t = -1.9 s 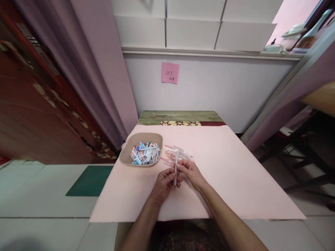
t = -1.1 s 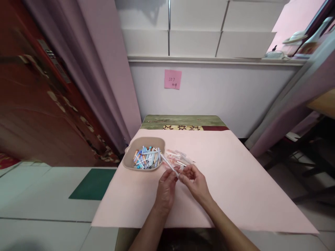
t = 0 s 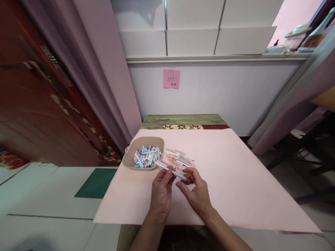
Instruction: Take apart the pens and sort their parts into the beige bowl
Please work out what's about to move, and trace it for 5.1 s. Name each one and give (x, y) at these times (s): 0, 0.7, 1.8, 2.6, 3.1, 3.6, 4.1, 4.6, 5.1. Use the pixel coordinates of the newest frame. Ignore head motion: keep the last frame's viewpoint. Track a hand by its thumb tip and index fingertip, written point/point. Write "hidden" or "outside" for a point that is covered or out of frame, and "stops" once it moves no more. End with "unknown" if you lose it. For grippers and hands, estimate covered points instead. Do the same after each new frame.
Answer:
white pen: (171, 171) (171, 171) (163, 180) (217, 142) (224, 139) (227, 142) stops
left hand: (171, 171)/(171, 168) (172, 172)/(172, 169) (166, 182)/(165, 177) (177, 183)/(178, 182) unknown
right hand: (181, 180)/(182, 176) (180, 182)/(183, 175) (170, 192)/(171, 192) (220, 148)/(220, 150) (228, 143)/(228, 145) (229, 146)/(231, 147) (198, 158)/(196, 159) (196, 159)/(192, 160) (196, 161)/(195, 160)

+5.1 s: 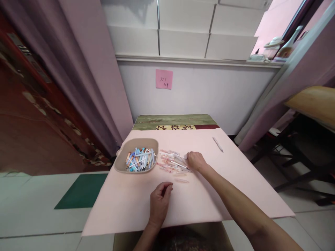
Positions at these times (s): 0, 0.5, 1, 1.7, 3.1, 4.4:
white pen with refill: (184, 158) (174, 178) (167, 176) (166, 176) (171, 180) (166, 180)
translucent pen grip section: hidden hidden (186, 163) (184, 174) (175, 186) (168, 185)
left hand: (171, 187)/(173, 186) (177, 180)/(178, 178) (170, 176)/(170, 181) (169, 176)/(170, 180) (172, 182)/(173, 178) (166, 181)/(167, 180)
right hand: (190, 161)/(189, 160) (186, 189)/(184, 189) (188, 162)/(187, 163) (184, 175)/(185, 175) (178, 187)/(174, 187) (178, 166)/(178, 168)

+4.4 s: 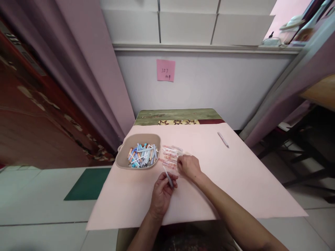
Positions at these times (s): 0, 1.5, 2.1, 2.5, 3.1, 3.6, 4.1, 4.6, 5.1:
white pen with refill: (169, 177) (168, 176) (168, 176) (168, 177) (176, 183) (164, 172) (171, 172) (178, 180) (179, 180)
translucent pen grip section: (171, 182) (170, 182) (170, 182) hidden hidden hidden (173, 178) (177, 189) (177, 190)
translucent pen barrel: hidden hidden hidden hidden hidden (190, 165) (186, 161) (185, 152) (183, 159)
left hand: (169, 178)/(170, 176) (169, 177)/(169, 175) (169, 178)/(169, 175) (170, 176)/(170, 176) (185, 183)/(181, 188) (175, 170)/(172, 174) (174, 164)/(178, 168) (181, 176)/(181, 178) (179, 174)/(183, 178)
right hand: (182, 162)/(181, 164) (183, 162)/(182, 163) (180, 161)/(180, 160) (194, 158)/(193, 158) (193, 171)/(190, 171) (192, 166)/(192, 169) (188, 166)/(187, 165) (184, 158)/(182, 156) (182, 166)/(182, 167)

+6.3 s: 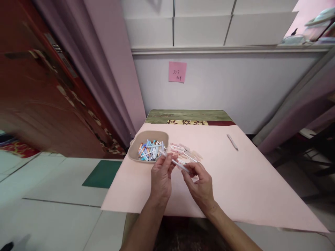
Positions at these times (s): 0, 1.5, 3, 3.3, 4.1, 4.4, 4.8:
white pen with refill: (175, 162) (178, 163) (188, 160) (227, 142) (230, 140) stops
left hand: (171, 156)/(171, 154) (177, 159)/(177, 157) (185, 164)/(179, 156) (181, 168)/(177, 163) (180, 168)/(179, 165) (180, 168)/(179, 165) (174, 167)/(174, 165)
right hand: (185, 171)/(185, 169) (189, 171)/(188, 175) (200, 165)/(199, 166) (233, 145)/(234, 146) (232, 143)/(237, 143) (229, 140)/(231, 138) (191, 148)/(189, 149)

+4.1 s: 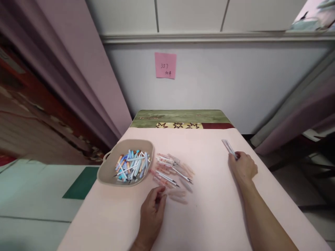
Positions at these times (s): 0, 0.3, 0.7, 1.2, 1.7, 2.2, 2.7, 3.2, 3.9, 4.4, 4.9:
white pen with refill: (167, 178) (167, 178) (167, 178) (162, 180) (157, 209) (149, 204) (153, 197) (155, 197) (159, 202) (150, 203) (152, 208)
translucent pen grip section: hidden hidden hidden hidden hidden (186, 184) (186, 186) (180, 209) (179, 215) (166, 221) (163, 220)
left hand: (165, 197)/(165, 190) (164, 197)/(165, 190) (157, 197)/(158, 191) (151, 199)/(153, 195) (160, 208)/(164, 204) (151, 199)/(153, 199) (157, 199)/(159, 196) (159, 198)/(164, 197) (162, 199)/(166, 199) (154, 201)/(158, 205) (156, 206)/(159, 209)
right hand: (232, 154)/(237, 154) (228, 154)/(231, 150) (181, 165)/(178, 166) (175, 181)/(174, 184) (171, 219)/(170, 221) (192, 180)/(190, 181) (191, 190)/(191, 191) (185, 217)/(182, 210) (181, 222)/(180, 216) (167, 232)/(171, 227) (163, 232)/(168, 224)

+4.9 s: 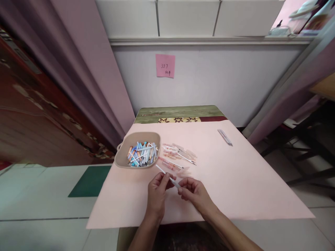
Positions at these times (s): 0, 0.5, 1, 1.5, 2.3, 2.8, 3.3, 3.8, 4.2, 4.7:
white pen with refill: (167, 176) (171, 175) (171, 175) (171, 176) (171, 178) (172, 178) (173, 177) (175, 174) (183, 176) (188, 178)
translucent pen barrel: hidden hidden (176, 146) (177, 146) (184, 151) (176, 154) (174, 160) (176, 161) hidden hidden
left hand: (170, 174)/(172, 178) (170, 172)/(172, 170) (171, 174)/(174, 172) (172, 175)/(173, 171) (171, 176)/(172, 172) (173, 178)/(174, 173) (174, 177)/(176, 174) (175, 179)/(178, 175) (184, 180)/(184, 174) (190, 183)/(189, 176)
right hand: (178, 190)/(179, 188) (179, 182)/(179, 183) (180, 145)/(179, 145) (179, 145)/(178, 143) (183, 150)/(181, 152) (173, 157)/(176, 162) (172, 164)/(176, 169) (175, 171)/(172, 171) (186, 171)/(178, 170) (189, 175)/(184, 176)

